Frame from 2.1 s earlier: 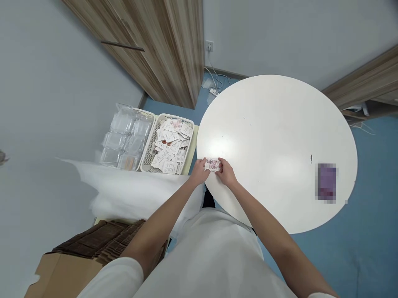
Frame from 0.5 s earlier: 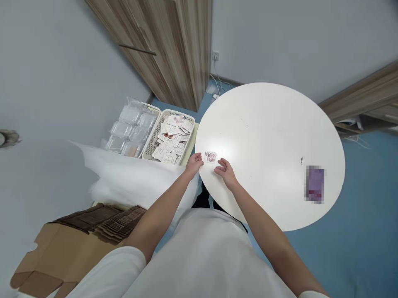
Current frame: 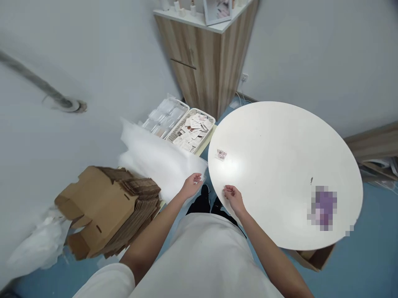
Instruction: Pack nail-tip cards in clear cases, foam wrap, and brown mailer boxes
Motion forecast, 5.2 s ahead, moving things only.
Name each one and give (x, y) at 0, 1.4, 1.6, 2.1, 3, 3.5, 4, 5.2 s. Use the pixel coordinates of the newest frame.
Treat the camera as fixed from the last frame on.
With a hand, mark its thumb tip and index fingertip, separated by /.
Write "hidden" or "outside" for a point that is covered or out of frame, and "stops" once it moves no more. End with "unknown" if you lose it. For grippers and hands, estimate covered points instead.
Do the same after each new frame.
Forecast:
clear hinged plastic case: (160, 135) (160, 135) (161, 132) (162, 137) (183, 173) (224, 203) (261, 205) (263, 193)
left hand: (202, 183)/(202, 177) (156, 141)/(155, 134) (159, 136)/(157, 129) (158, 139)/(159, 133) (176, 171)/(179, 164) (220, 198)/(216, 192) (256, 199)/(251, 197) (259, 191)/(259, 187)
right hand: (226, 192)/(226, 188) (166, 138)/(169, 135) (164, 137)/(169, 132) (164, 139)/(165, 133) (190, 178)/(194, 175) (236, 210)/(236, 204) (274, 213)/(270, 206) (280, 204)/(284, 194)

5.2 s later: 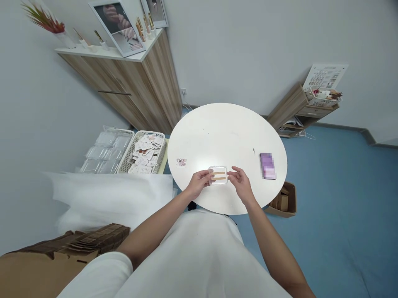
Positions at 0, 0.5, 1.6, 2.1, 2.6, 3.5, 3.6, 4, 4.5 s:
left hand: (213, 175)/(215, 172) (215, 193)/(212, 165) (220, 193)/(216, 173) (216, 188)/(215, 177) (215, 186)/(212, 177) (219, 186)/(218, 179) (219, 186)/(218, 179) (218, 186)/(217, 180) (190, 178)/(190, 172)
right hand: (230, 177)/(232, 168) (230, 177)/(231, 170) (227, 191)/(226, 178) (230, 165)/(224, 168) (228, 180)/(227, 175) (230, 186)/(228, 180) (230, 187)/(229, 179) (230, 190)/(229, 182) (210, 183)/(208, 177)

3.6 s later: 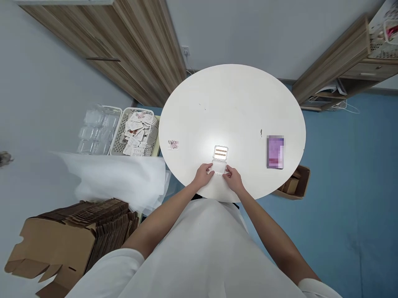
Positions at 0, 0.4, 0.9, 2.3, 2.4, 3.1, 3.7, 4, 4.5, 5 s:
card of pink nail tips: (173, 144) (173, 144) (173, 144) (173, 145) (173, 145) (207, 161) (218, 168) (218, 167) (218, 167) (215, 173)
left hand: (213, 172)/(213, 165) (212, 173)/(212, 165) (180, 163)/(182, 156) (170, 152)/(171, 140) (170, 152)/(171, 140) (201, 168)/(204, 153) (212, 175)/(216, 161) (212, 174)/(215, 161) (212, 175)/(215, 159) (208, 173)/(212, 168)
right hand: (225, 175)/(225, 165) (224, 178)/(224, 168) (200, 170)/(200, 162) (180, 151)/(180, 141) (180, 151)/(179, 141) (212, 169)/(213, 154) (222, 177)/(224, 163) (222, 176)/(224, 163) (223, 175)/(225, 162) (222, 178)/(223, 167)

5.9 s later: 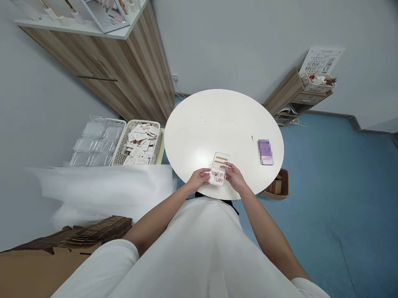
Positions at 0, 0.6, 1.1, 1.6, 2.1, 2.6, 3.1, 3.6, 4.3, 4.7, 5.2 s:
card of pink nail tips: (218, 176) (219, 175) (226, 170) (232, 170) (221, 168) (189, 156) (177, 147) stops
clear hinged plastic case: (219, 169) (219, 174) (226, 170) (232, 170) (221, 168) (189, 156) (177, 147) stops
left hand: (212, 177)/(211, 171) (213, 175)/(212, 170) (221, 174)/(220, 172) (227, 175)/(225, 174) (217, 174)/(214, 169) (186, 162)/(184, 156) (175, 153)/(172, 147) (175, 151)/(173, 146) (176, 153)/(173, 147) (176, 155)/(169, 147) (174, 177)/(171, 172)
right hand: (226, 169)/(225, 164) (229, 178)/(229, 170) (233, 177)/(234, 171) (238, 176)/(239, 171) (227, 174)/(227, 168) (194, 161)/(197, 155) (181, 154)/(184, 147) (180, 152)/(183, 146) (180, 154)/(186, 145) (186, 157)/(193, 147) (188, 176)/(187, 169)

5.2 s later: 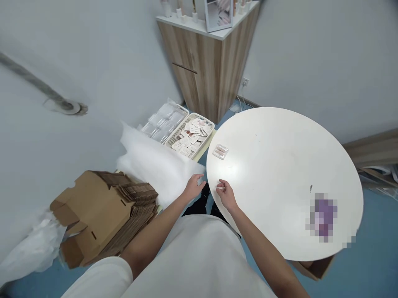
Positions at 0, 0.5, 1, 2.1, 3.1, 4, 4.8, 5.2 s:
white foam wrap sheet: (160, 164) (160, 164) (161, 164) (149, 166) (159, 166) (170, 173) (253, 188) (254, 187)
left hand: (204, 182)/(204, 175) (175, 190)/(174, 185) (167, 194)/(169, 187) (154, 167)/(156, 170) (158, 168)/(156, 170) (157, 171)/(154, 167) (239, 186)/(237, 176) (243, 183)/(239, 175)
right hand: (217, 189)/(219, 181) (188, 174)/(185, 167) (180, 161)/(181, 154) (152, 172)/(156, 170) (165, 163)/(168, 164) (168, 160)/(173, 161) (283, 206)/(284, 201) (282, 208)/(285, 202)

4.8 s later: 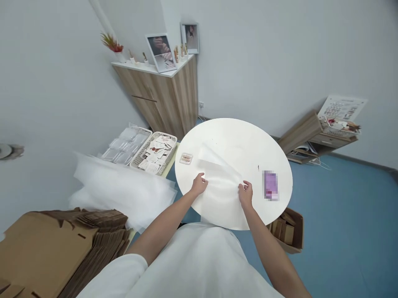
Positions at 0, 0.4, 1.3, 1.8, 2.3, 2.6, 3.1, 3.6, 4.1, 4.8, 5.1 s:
card of pink nail tips: (186, 158) (186, 158) (186, 158) (186, 158) (187, 160) (188, 163) (222, 185) (226, 194) stops
clear hinged plastic case: (186, 158) (186, 158) (186, 158) (186, 158) (187, 160) (189, 163) (222, 185) (225, 194) stops
left hand: (207, 183)/(204, 175) (211, 180)/(207, 175) (212, 197)/(216, 188) (197, 185)/(195, 173) (181, 163)/(180, 159) (184, 168)/(184, 163) (214, 191)/(216, 184) (218, 202)/(222, 194) (217, 204)/(220, 196) (209, 205)/(212, 205) (207, 206)/(210, 208)
right hand: (241, 186)/(243, 183) (244, 189)/(246, 185) (228, 199)/(231, 189) (219, 192)/(221, 183) (188, 165)/(191, 161) (189, 168)/(192, 162) (227, 193)/(227, 186) (232, 206)/(229, 198) (227, 213)/(226, 204) (226, 214)/(226, 211) (233, 217)/(231, 218)

